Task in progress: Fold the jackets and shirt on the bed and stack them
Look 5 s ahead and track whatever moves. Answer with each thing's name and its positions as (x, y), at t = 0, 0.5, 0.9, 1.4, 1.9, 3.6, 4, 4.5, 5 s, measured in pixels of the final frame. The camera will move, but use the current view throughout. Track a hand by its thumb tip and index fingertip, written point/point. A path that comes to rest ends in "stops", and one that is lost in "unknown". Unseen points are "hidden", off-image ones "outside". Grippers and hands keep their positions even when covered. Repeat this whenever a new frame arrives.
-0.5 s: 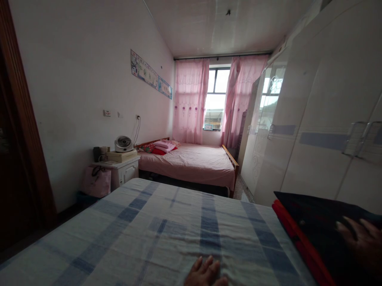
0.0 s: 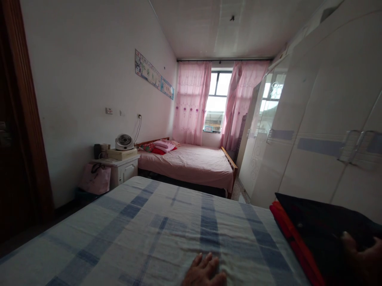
dark plaid shirt: (333, 240) (332, 263) hidden outside (169, 245) hidden (109, 260) (130, 240) (150, 220)
orange jacket: (289, 229) (289, 229) (289, 229) (289, 229) (289, 229) (289, 229) (289, 229) (289, 229) (337, 262)
left hand: (221, 285)/(223, 274) outside/(226, 263) (215, 280)/(217, 258) (203, 241)/(204, 243) (161, 170)/(159, 175) unknown

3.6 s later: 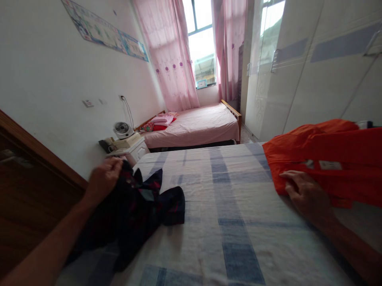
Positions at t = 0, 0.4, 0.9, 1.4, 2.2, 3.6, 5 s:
dark plaid shirt: hidden (140, 212) (143, 196) (146, 181) (162, 182) stops
orange jacket: (322, 159) (322, 159) (322, 159) (346, 159) hidden hidden hidden

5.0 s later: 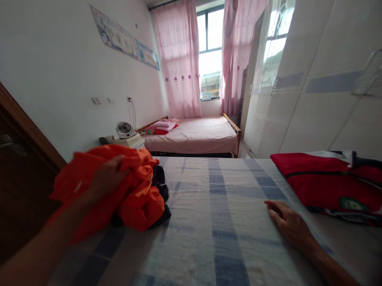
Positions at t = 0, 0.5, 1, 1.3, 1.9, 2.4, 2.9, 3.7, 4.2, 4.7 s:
red jacket with striped cuffs: (325, 181) (325, 181) (336, 182) (328, 180) (279, 174) (247, 220) (260, 217) (205, 208) (175, 173) (119, 185)
right hand: (271, 209)/(265, 203) (274, 209)/(265, 203) (344, 174)/(364, 176) (320, 172)/(327, 179) (316, 94)/(317, 106) (273, 184)/(266, 183) (322, 198)/(312, 199) (318, 211)/(309, 211) stops

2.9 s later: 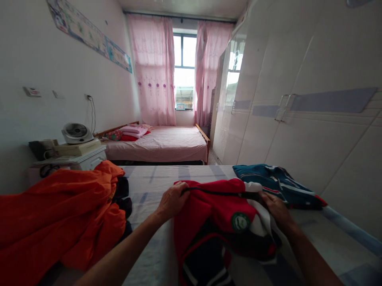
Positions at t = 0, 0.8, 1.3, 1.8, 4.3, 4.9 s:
red jacket with striped cuffs: (218, 216) (169, 216) (140, 182) (56, 204) stops
teal jacket with letter A: (278, 184) (278, 184) (278, 184) (278, 184) (188, 207) (206, 218)
left hand: (187, 190)/(189, 193) (160, 201)/(160, 174) (113, 133)/(108, 129) (67, 186)/(62, 186) (154, 216)/(162, 206) (188, 227)/(194, 221)
right hand: (258, 193)/(253, 195) (257, 204)/(253, 205) (257, 204)/(253, 205) (257, 204)/(253, 205) (229, 189)/(228, 189) (239, 202)/(233, 202)

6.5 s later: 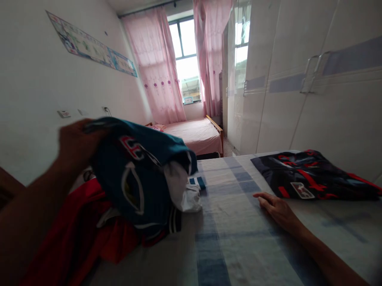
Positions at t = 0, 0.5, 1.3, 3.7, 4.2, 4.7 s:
teal jacket with letter A: (126, 201) (83, 225) (67, 223) (85, 220) stops
black and red 87 jacket: (310, 176) (310, 176) (310, 176) hidden (291, 171) (259, 189)

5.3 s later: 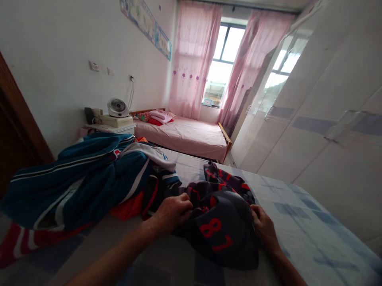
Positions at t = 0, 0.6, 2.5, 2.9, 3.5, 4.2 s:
black and red 87 jacket: (221, 214) (222, 224) (241, 167) (210, 200) (206, 201) (208, 207)
left hand: (191, 207)/(192, 211) (212, 238)/(211, 235) unknown
right hand: (250, 207)/(248, 208) (251, 212)/(248, 210) outside/(381, 161) unknown

